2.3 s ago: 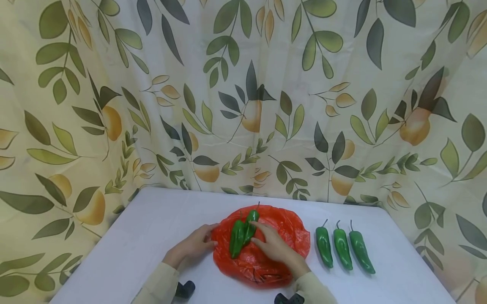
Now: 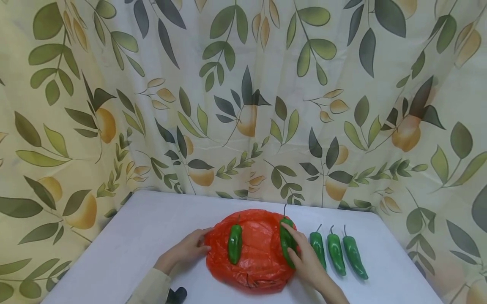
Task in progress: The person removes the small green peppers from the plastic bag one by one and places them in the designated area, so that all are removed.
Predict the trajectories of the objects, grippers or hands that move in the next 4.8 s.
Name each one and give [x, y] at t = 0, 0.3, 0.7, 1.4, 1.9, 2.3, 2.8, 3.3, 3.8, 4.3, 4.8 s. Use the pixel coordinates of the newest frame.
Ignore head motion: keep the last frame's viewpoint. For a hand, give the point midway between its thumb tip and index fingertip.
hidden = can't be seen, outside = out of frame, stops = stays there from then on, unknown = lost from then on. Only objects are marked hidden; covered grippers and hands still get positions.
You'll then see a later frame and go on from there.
green pepper: [288, 241] [295, 242] [311, 245] [341, 238] [359, 243] [368, 249] [372, 258] [371, 257] [367, 255] [370, 257] [370, 257]
right hand: [293, 235] [301, 236] [314, 235] [347, 230] [364, 234] [375, 240] [380, 251] [380, 250] [381, 247] [371, 233] [333, 234]

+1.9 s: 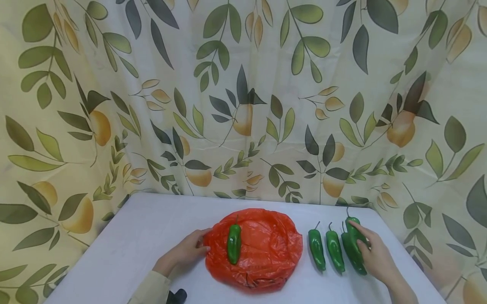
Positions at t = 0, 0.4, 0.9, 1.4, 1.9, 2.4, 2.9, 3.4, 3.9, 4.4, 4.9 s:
green pepper: [357, 239] [366, 245] [370, 254] [370, 253] [365, 251] [368, 253] stops
right hand: [362, 230] [373, 236] [378, 246] [378, 246] [379, 243] [369, 229] [331, 231] [290, 237] [252, 242] [238, 245] [237, 245]

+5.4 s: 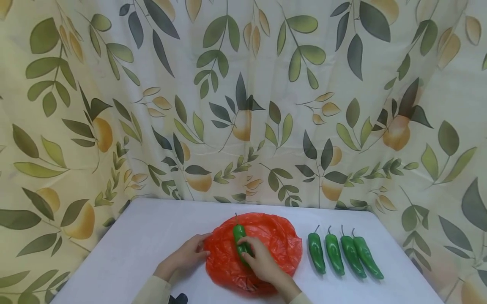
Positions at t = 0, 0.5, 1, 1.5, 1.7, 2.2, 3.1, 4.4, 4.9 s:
green pepper: [243, 245] [249, 246] [262, 248] [277, 250] [283, 247] [297, 240] [332, 229] [372, 230] [378, 235]
right hand: [247, 248] [254, 243] [267, 243] [282, 243] [287, 241] [303, 234] [339, 223] [381, 222] [387, 227]

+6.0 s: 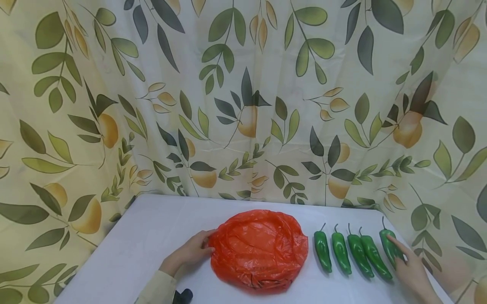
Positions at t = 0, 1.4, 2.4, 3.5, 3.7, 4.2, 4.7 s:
right hand: [403, 244] [404, 251] [402, 250] [401, 244] [399, 241] [386, 235] [373, 233]

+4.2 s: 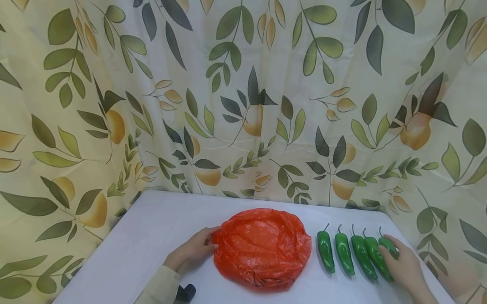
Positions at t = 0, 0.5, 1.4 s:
right hand: [390, 238] [377, 235] [359, 225]

